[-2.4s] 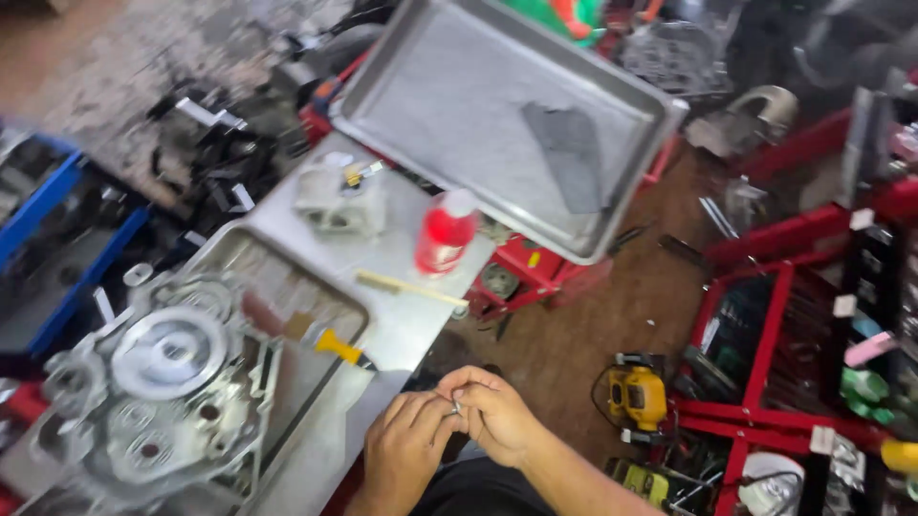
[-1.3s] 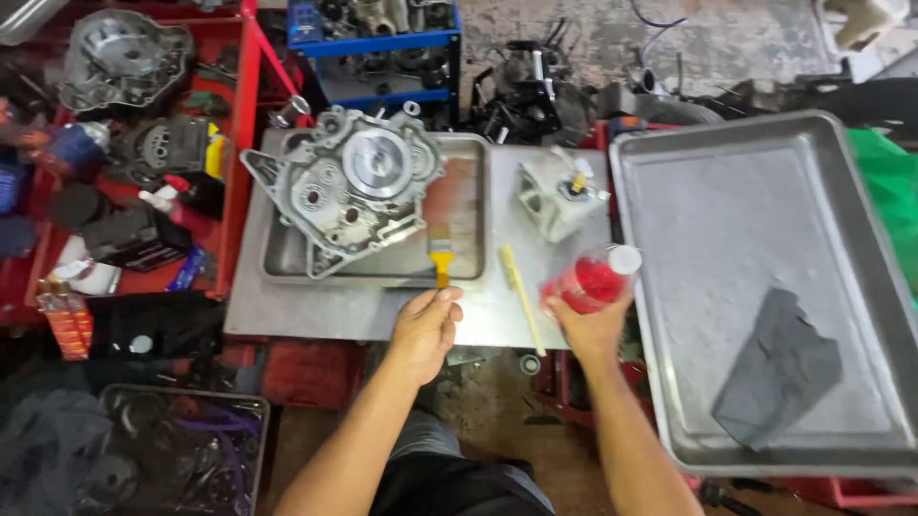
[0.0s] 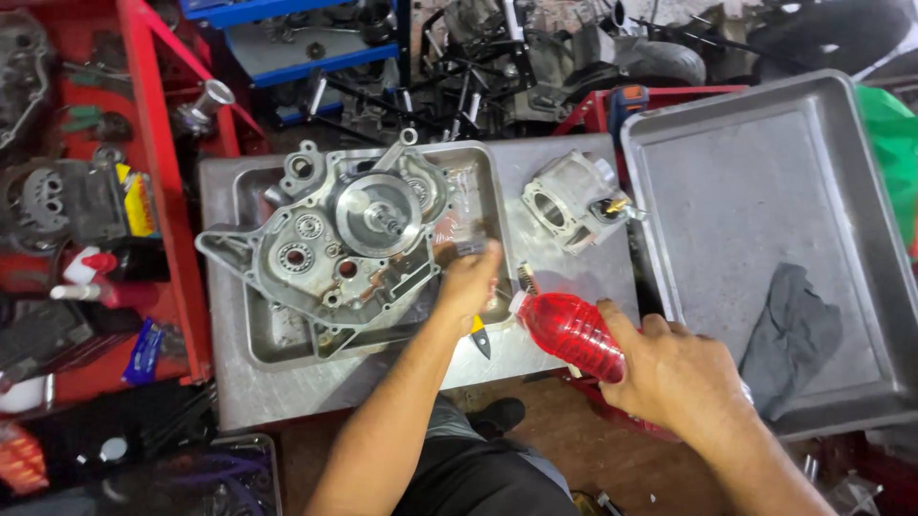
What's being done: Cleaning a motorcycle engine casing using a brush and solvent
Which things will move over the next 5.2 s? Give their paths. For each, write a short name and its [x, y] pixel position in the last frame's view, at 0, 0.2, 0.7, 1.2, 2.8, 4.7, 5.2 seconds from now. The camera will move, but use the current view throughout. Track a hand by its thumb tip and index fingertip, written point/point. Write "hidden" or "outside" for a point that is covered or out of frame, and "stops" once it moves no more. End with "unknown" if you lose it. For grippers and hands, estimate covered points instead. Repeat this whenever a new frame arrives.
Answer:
plastic bottle of red solvent: [569, 333] [581, 336] [603, 342] [602, 350] [619, 324] hidden hidden
left hand: [494, 242]/[499, 273] [503, 264]/[504, 251] [480, 237]/[508, 252] [480, 238]/[507, 248] [494, 227]/[498, 231] unknown
right hand: [605, 388]/[606, 303] [601, 389]/[613, 309] [626, 393]/[632, 317] [628, 400]/[629, 325] [603, 369]/[654, 312] [873, 502]/[869, 508] unknown

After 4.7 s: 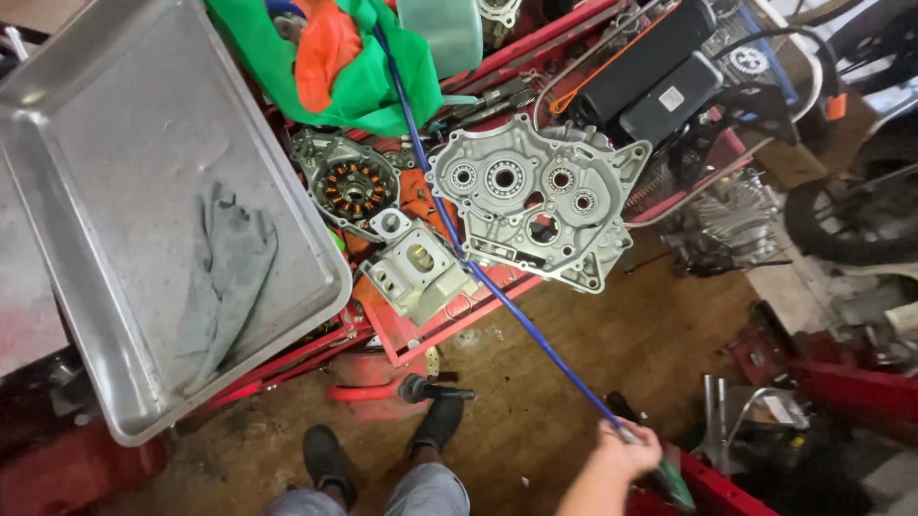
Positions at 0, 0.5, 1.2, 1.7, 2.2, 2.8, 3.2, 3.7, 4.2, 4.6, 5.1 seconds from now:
small metal dowel pin: hidden hidden hidden [180, 496] [178, 481] [190, 470] [194, 457] [196, 449] [158, 445] [182, 345] [173, 354]
green air blow gun with blue hose: [653, 462] outside outside outside outside outside outside outside outside [416, 434] [414, 378]

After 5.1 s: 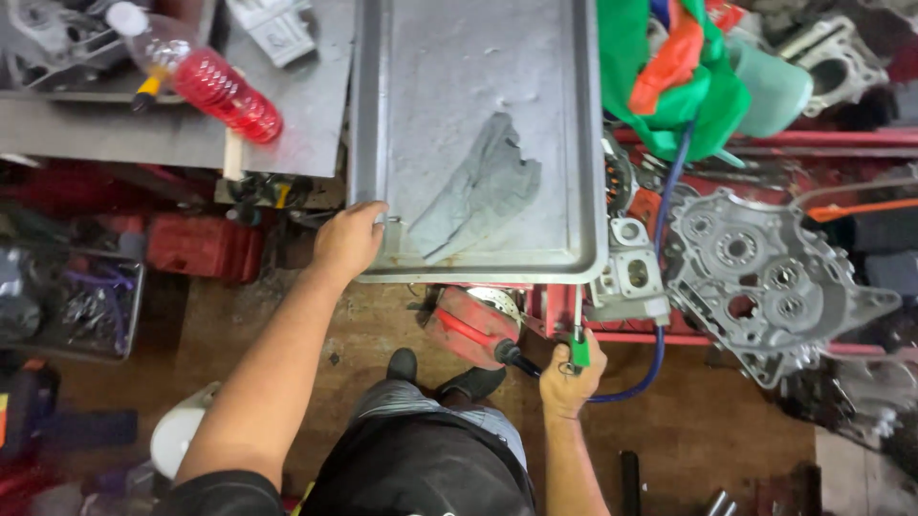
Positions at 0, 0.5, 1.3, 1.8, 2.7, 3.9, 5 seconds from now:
small metal dowel pin: [389, 219] [420, 174] [420, 174] [420, 174] [420, 174] hidden hidden
green air blow gun with blue hose: [578, 351] [549, 344] hidden hidden hidden hidden hidden
wooden wire brush: [234, 152] [234, 152] [234, 152] [225, 130] [91, 99] [28, 51] [24, 71]
engine casing with crankshaft: [57, 36] [57, 36] [57, 36] [57, 36] [105, 4] [104, 6] [112, 19]
left hand: [377, 227]/[385, 210] [213, 342]/[209, 333] outside outside outside outside outside
right hand: [566, 340]/[592, 327] [517, 348]/[546, 333] [177, 191]/[207, 168] [179, 157]/[201, 140] [49, 97]/[61, 102] outside outside

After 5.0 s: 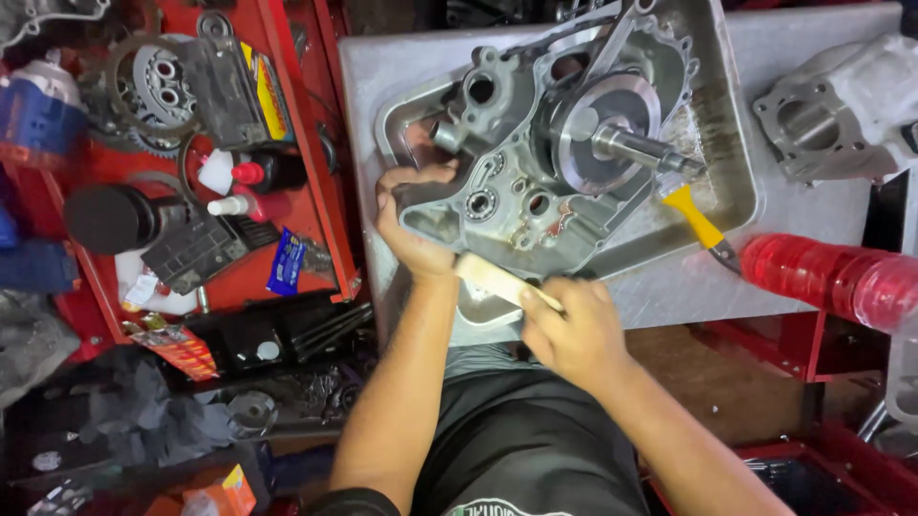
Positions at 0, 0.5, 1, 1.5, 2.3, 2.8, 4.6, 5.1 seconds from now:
wooden wire brush: [505, 285] [506, 284] [501, 290] [509, 289] [551, 295] [624, 258] [722, 188] [710, 181]
engine casing with crankshaft: [552, 158] [542, 166] [544, 168] [551, 169] [532, 174] [523, 175] [517, 185] [524, 176]
left hand: [377, 204]/[409, 188] [375, 204]/[405, 189] [377, 203]/[406, 189] [387, 201]/[412, 192] [380, 195]/[403, 187] [381, 196]/[405, 190] [381, 199]/[403, 209] [374, 198]/[402, 189]
right hand: [524, 314]/[522, 296] [500, 294]/[488, 280] [498, 319]/[476, 284] [505, 303]/[494, 292] [530, 324]/[510, 307] [554, 303]/[543, 289] [621, 227]/[613, 218] [629, 244]/[634, 196]

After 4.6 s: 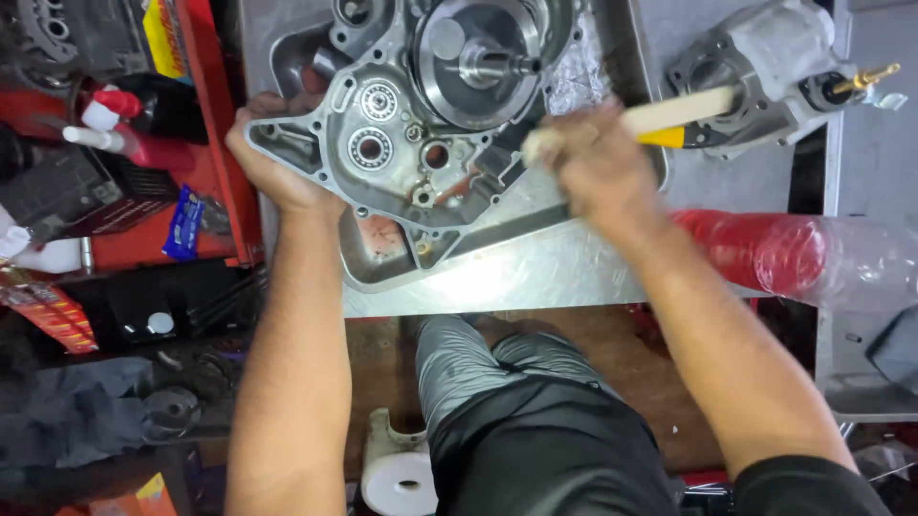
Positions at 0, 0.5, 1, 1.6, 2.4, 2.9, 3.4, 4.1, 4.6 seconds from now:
wooden wire brush: [631, 122] [618, 117] [596, 136] [643, 137] [608, 117] [552, 146] [551, 158] [539, 154] [582, 174]
engine casing with crankshaft: [419, 115] [429, 108] [430, 103] [419, 105] [418, 111] [422, 104] [430, 102] [429, 98] [427, 106]
left hand: [253, 109]/[279, 122] [246, 107]/[284, 105] [249, 104]/[284, 104] [247, 107]/[282, 109] [246, 114]/[284, 117] [246, 116]/[281, 112] [252, 105]/[285, 104] [256, 87]/[290, 84] [260, 99]/[288, 94]
right hand: [532, 169]/[528, 165] [540, 190]/[550, 141] [527, 168]/[523, 124] [546, 180]/[531, 154] [520, 157]/[514, 164] [468, 171]/[458, 165] [462, 167]/[461, 170] [507, 158]/[501, 151] [554, 164]/[559, 162]

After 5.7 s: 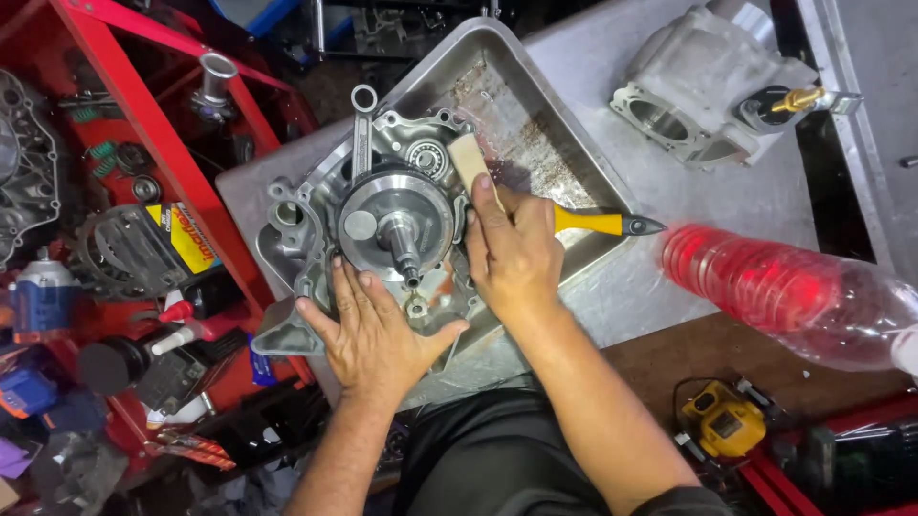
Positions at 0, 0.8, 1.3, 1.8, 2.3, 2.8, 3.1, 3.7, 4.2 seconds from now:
wooden wire brush: [478, 179] [498, 251] [441, 125] [489, 134] [450, 129] [452, 116] [432, 122] [472, 164] [467, 129]
right hand: [477, 227]/[478, 197] [495, 265]/[495, 237] [457, 168]/[452, 142] [452, 136]/[430, 121] [426, 136]/[397, 125] [472, 158]/[463, 127] [453, 171]/[444, 138] [474, 198]/[472, 162] [472, 173]/[473, 137]

